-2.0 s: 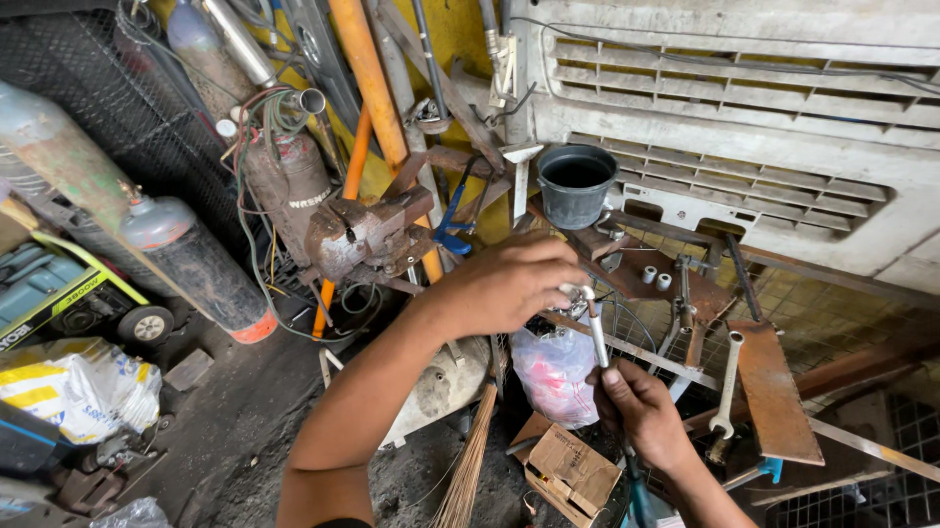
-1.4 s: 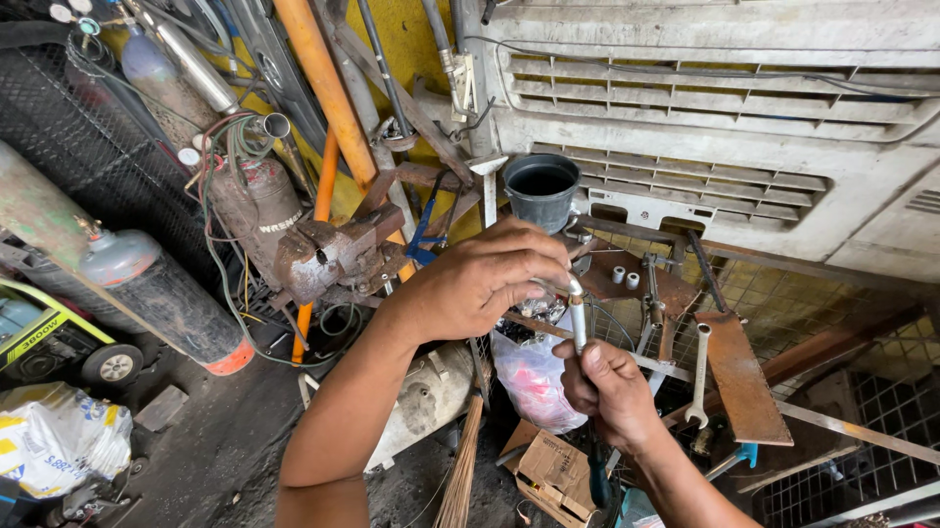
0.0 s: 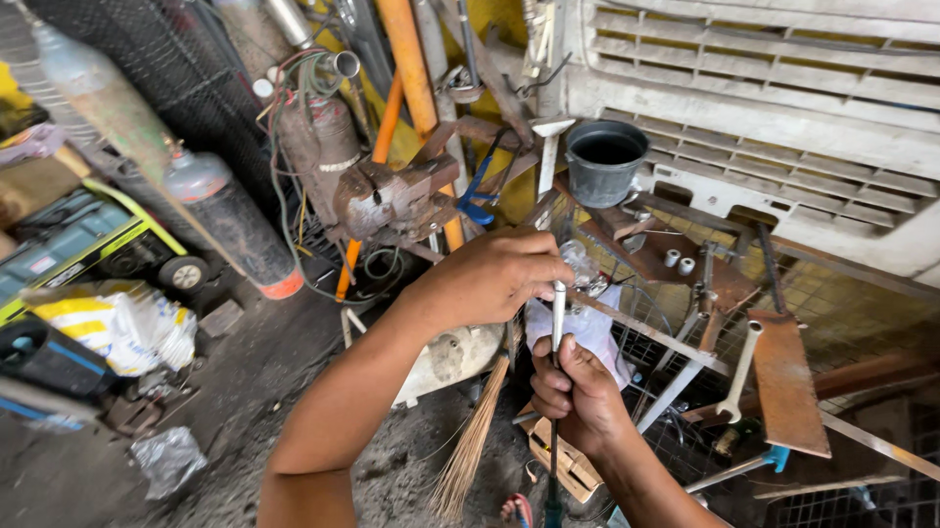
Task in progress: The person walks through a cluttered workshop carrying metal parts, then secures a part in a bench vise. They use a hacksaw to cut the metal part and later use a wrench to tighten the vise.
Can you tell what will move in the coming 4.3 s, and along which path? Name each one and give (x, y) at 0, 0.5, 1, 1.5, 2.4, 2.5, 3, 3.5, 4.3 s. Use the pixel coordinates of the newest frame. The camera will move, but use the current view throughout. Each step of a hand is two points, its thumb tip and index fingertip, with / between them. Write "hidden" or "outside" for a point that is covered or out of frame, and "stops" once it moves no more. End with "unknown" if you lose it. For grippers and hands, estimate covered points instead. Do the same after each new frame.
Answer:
bent silver metal pipe: (558, 308) (464, 305) (369, 287) (322, 290) (384, 279) (386, 272) (382, 225) (370, 230) (334, 250)
round file with teal handle: (554, 447) (480, 445) (391, 396) (398, 384) (450, 385) (451, 379) (470, 359) (468, 351) (438, 364)
left hand: (550, 295)/(572, 280) (445, 292)/(458, 274) (317, 295)/(332, 249) (306, 306)/(336, 277) (372, 285)/(378, 267) (377, 277)/(379, 260) (367, 229)/(368, 215) (355, 233)/(361, 222) (319, 252)/(328, 239)
right hand: (570, 337)/(540, 351) (485, 342)/(464, 367) (401, 333)/(386, 340) (389, 337)/(387, 344) (446, 322)/(430, 344) (444, 317)/(427, 338) (466, 324)/(449, 337) (444, 334)/(443, 330) (413, 343)/(426, 324)

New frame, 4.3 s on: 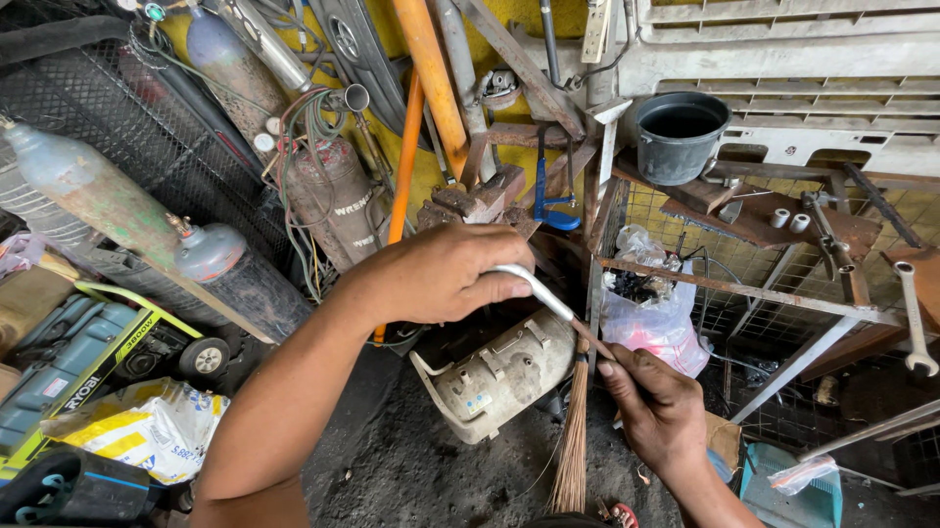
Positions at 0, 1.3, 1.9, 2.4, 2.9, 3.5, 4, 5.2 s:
bent silver metal pipe: (539, 289) (554, 285) (476, 246) (497, 220) (491, 231) (486, 226) (493, 224) (495, 228)
round file with teal handle: (643, 390) (598, 349) (505, 302) (499, 283) (486, 284) (494, 294) (496, 305) (484, 293)
bench vise handle bar: hidden hidden hidden hidden hidden (456, 320) (456, 320) (476, 328)
left hand: (525, 295)/(522, 277) (543, 294)/(533, 273) (462, 239)/(459, 238) (497, 201)/(496, 190) (483, 214)/(489, 204) (495, 216)/(500, 208) (502, 213)/(510, 202) (504, 217)/(512, 206)
right hand: (603, 373)/(605, 348) (579, 325)/(563, 334) (509, 280)/(497, 286) (508, 236)/(502, 239) (497, 249)/(498, 249) (513, 268)/(518, 263) (520, 273)/(518, 276) (467, 328)/(509, 295)

